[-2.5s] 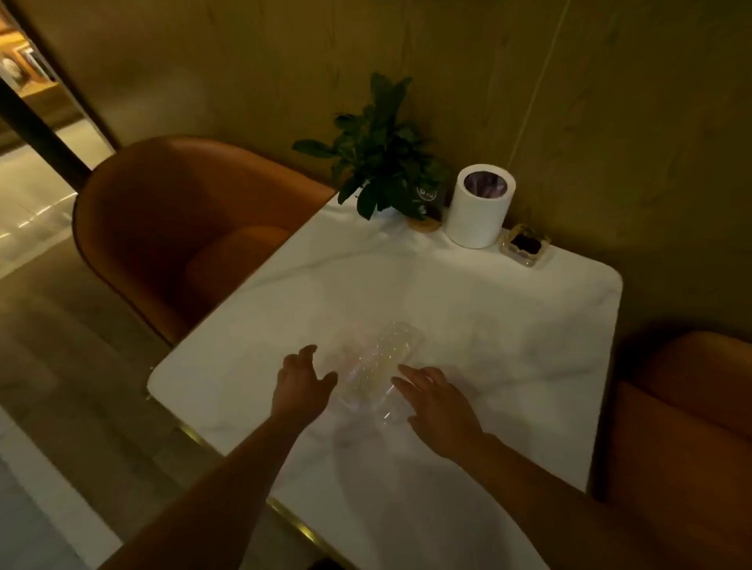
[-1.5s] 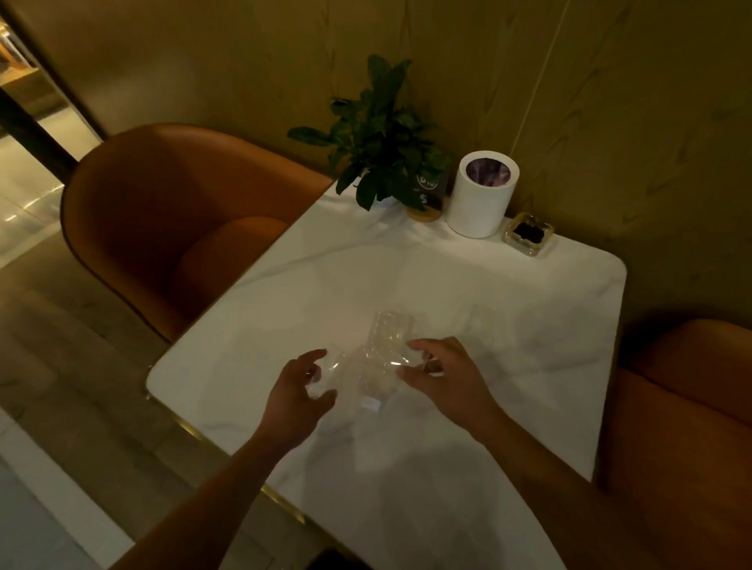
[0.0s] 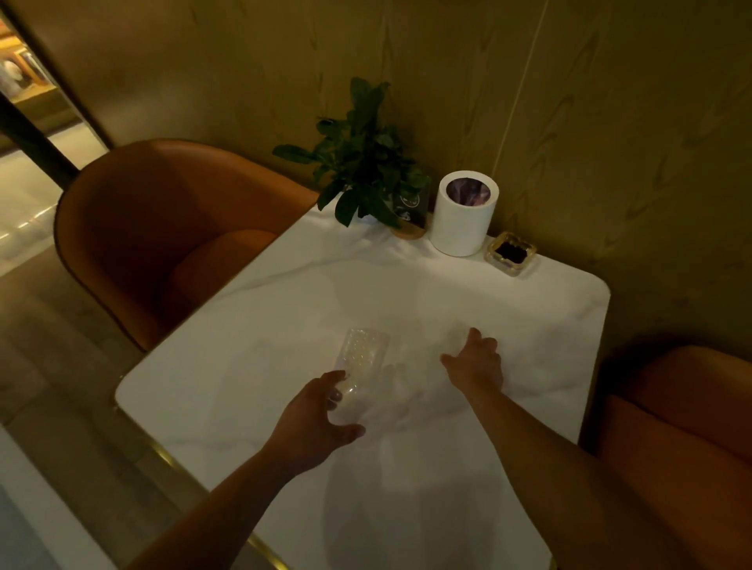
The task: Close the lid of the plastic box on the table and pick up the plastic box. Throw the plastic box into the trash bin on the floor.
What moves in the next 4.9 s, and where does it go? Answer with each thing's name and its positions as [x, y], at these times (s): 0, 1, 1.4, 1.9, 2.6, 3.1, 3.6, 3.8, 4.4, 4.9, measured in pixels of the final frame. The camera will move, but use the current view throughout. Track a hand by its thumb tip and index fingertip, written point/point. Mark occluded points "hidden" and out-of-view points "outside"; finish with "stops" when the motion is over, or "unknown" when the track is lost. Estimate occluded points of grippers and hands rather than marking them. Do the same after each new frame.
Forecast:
clear plastic container with pink label: [358, 364] [358, 364] [358, 364] [350, 371] [333, 414] outside outside outside outside outside
clear plastic cup: [343, 397] [330, 435] [315, 447] [256, 440] [213, 508] outside outside outside outside outside
clear plastic cup: [459, 346] [339, 425] [324, 438] [260, 436] [217, 502] outside outside outside outside outside
clear plastic cup: [457, 335] [336, 428] [321, 440] [250, 441] [203, 514] outside outside outside outside outside
left hand: [365, 430]/[346, 370] [351, 466]/[333, 392] [331, 478]/[309, 412] [279, 470]/[254, 429] [236, 534]/[212, 498] outside outside outside outside outside
right hand: [445, 356]/[474, 335] [354, 398]/[348, 367] [333, 409]/[334, 386] [322, 378]/[382, 355] [316, 452]/[350, 403] outside outside outside outside outside

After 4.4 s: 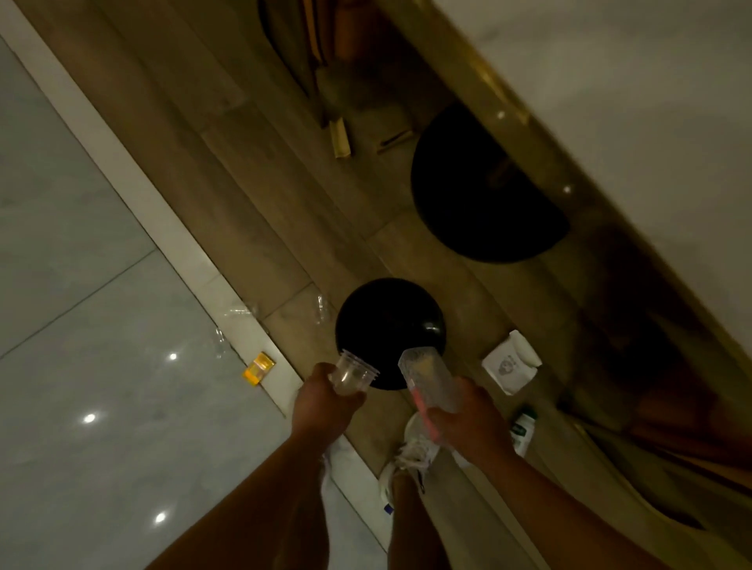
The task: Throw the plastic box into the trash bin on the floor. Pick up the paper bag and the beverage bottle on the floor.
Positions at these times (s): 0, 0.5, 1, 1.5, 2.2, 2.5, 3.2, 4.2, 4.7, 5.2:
clear plastic container with pink label: [430, 390] [405, 345] [394, 344] stops
clear plastic cup: [351, 374] [380, 346] hidden hidden hidden hidden hidden hidden hidden hidden
clear plastic cup: [354, 371] [380, 346] hidden hidden hidden hidden hidden hidden hidden hidden
clear plastic cup: [354, 371] [380, 346] hidden hidden hidden hidden hidden hidden hidden hidden
white beverage bottle with green cap: [522, 433] [522, 433] [522, 433] [522, 433] [522, 433] [522, 433] [522, 433] [522, 433] [517, 452] [522, 456]
left hand: [365, 391]/[337, 366] [371, 354]/[369, 329] [373, 361]/[374, 338] [372, 394]/[375, 364] outside/[401, 539] outside/[412, 532] outside/[532, 550] [512, 375]/[506, 352] [524, 388]/[508, 358] [502, 377]/[500, 361]
right hand: [423, 406]/[441, 384] [403, 365]/[414, 337] [402, 368]/[408, 344] [426, 402]/[429, 384] outside outside outside [530, 438]/[555, 413] [507, 431]/[541, 410] [517, 435]/[532, 422]

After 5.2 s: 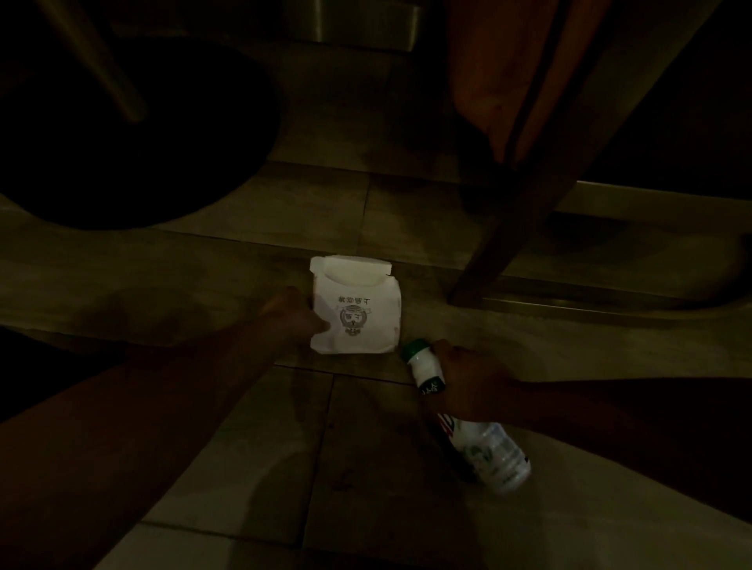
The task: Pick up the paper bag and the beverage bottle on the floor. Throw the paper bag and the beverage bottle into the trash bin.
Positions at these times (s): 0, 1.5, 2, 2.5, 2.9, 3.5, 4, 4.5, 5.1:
white paper bag: [355, 306] [320, 285] [327, 300] [276, 404] hidden hidden hidden hidden hidden
white beverage bottle with green cap: [464, 421] [430, 371] [405, 372] [487, 512] hidden hidden hidden hidden hidden
left hand: [326, 328]/[315, 312] [298, 294]/[300, 290] [306, 314]/[297, 303] [207, 426]/[199, 400] unknown
right hand: [420, 394]/[428, 353] [387, 348]/[402, 316] [367, 351]/[388, 312] [411, 463]/[438, 388] unknown

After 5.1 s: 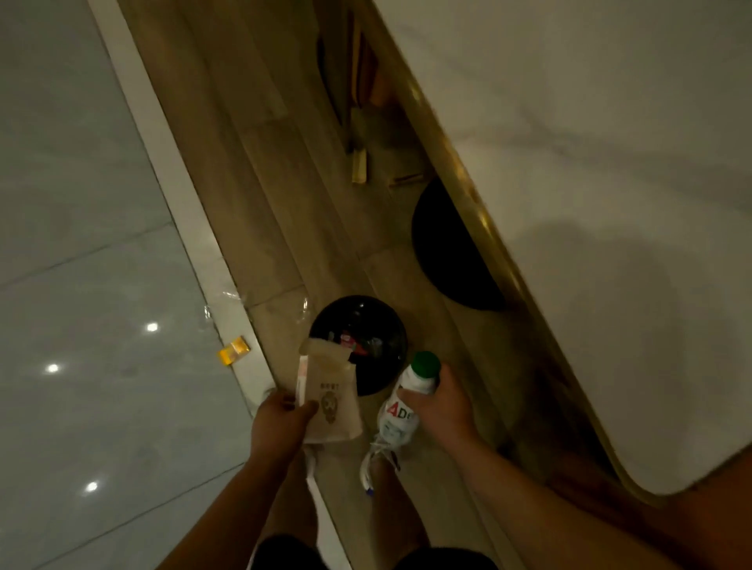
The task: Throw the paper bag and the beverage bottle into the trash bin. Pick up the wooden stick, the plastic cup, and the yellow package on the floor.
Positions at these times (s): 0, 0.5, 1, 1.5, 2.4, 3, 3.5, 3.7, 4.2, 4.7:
white paper bag: [328, 391] [345, 346] [360, 334] stops
white beverage bottle with green cap: [405, 402] [390, 355] [383, 332] stops
left hand: [315, 399]/[304, 396] [339, 352]/[329, 347] [338, 358]/[329, 346] [327, 384]/[320, 368] outside outside outside/[4, 112] [4, 46]/[27, 51] outside outside
right hand: [397, 393]/[421, 367] [380, 353]/[401, 335] [386, 356]/[396, 346] [390, 383]/[395, 375] [254, 410]/[257, 414] [151, 297]/[163, 298] [196, 187]/[198, 181] [193, 132]/[203, 143] [150, 5]/[159, 35] [221, 76]/[222, 81]

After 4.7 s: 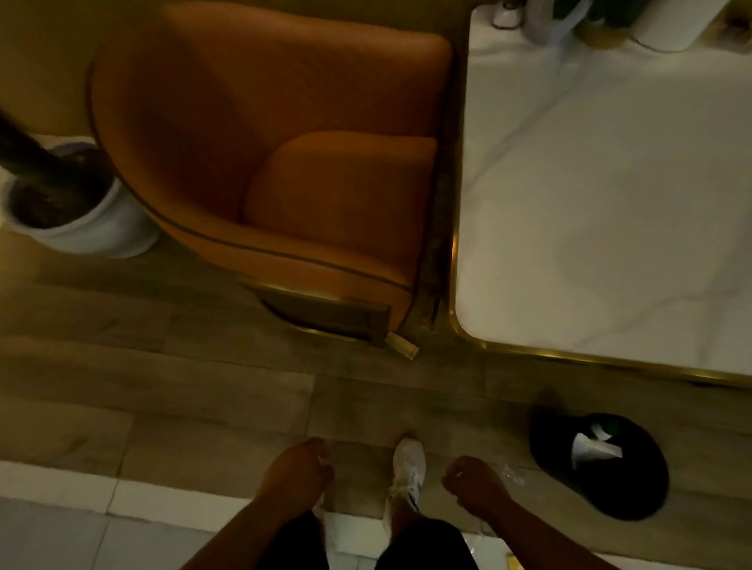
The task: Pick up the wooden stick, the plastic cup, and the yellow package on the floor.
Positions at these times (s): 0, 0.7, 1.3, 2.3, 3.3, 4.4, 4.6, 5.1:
flat wooden stick: [401, 346] [401, 346] [410, 352] [424, 344] [461, 399] [515, 470] [517, 481] [508, 482]
split wooden stick: [436, 310] [436, 310] [430, 312] [453, 343] [467, 408] [517, 467] [519, 477] [511, 478]
clear plastic cup: [511, 475] hidden hidden hidden hidden [510, 480] [511, 480] [501, 495]
clear plastic cup: [466, 538] [466, 538] [466, 538] [466, 538] [466, 538] [458, 522] [475, 531] [531, 534]
left hand: [333, 461]/[334, 455] [394, 380]/[401, 368] [406, 347]/[410, 339] [430, 349]/[423, 331] [465, 401]/[468, 395] [505, 485]/[515, 452] [500, 494]/[517, 464] [497, 499]/[504, 482]
right hand: [442, 481]/[446, 483] [427, 379]/[431, 374] [418, 335]/[419, 320] [451, 359]/[454, 356] [479, 455]/[478, 455] [460, 518]/[472, 516] [489, 528]/[498, 531] [540, 546]/[546, 547]

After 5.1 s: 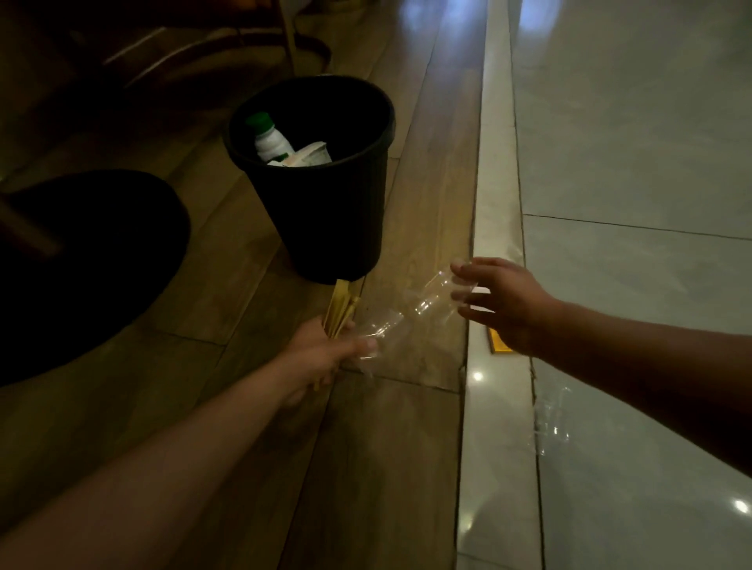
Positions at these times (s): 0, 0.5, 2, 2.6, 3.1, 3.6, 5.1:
flat wooden stick: [336, 311] [269, 297] [299, 286] [353, 316] [314, 298] [311, 301] [323, 313]
split wooden stick: [349, 313] [292, 307] [325, 300] [373, 329] [337, 311] [336, 315] [341, 325]
clear plastic cup: [378, 338] [335, 338] [370, 321] [407, 356] [380, 335] [376, 336] [374, 344]
clear plastic cup: [441, 294] [365, 309] [376, 328] [424, 365] [392, 345] [379, 347] [380, 344]
clear plastic cup: [552, 421] [552, 421] [552, 421] [552, 421] [485, 333] [397, 334] [384, 344]
left hand: [376, 344]/[353, 326] [317, 302]/[309, 300] [358, 313]/[350, 283] [397, 350]/[394, 322] [364, 326]/[360, 299] [363, 330]/[362, 295] [368, 334]/[355, 313]
right hand: [452, 271]/[456, 267] [393, 290]/[389, 287] [410, 308]/[409, 303] [579, 423]/[515, 384] [486, 360]/[485, 317] [398, 358]/[391, 310] [499, 359]/[505, 355]

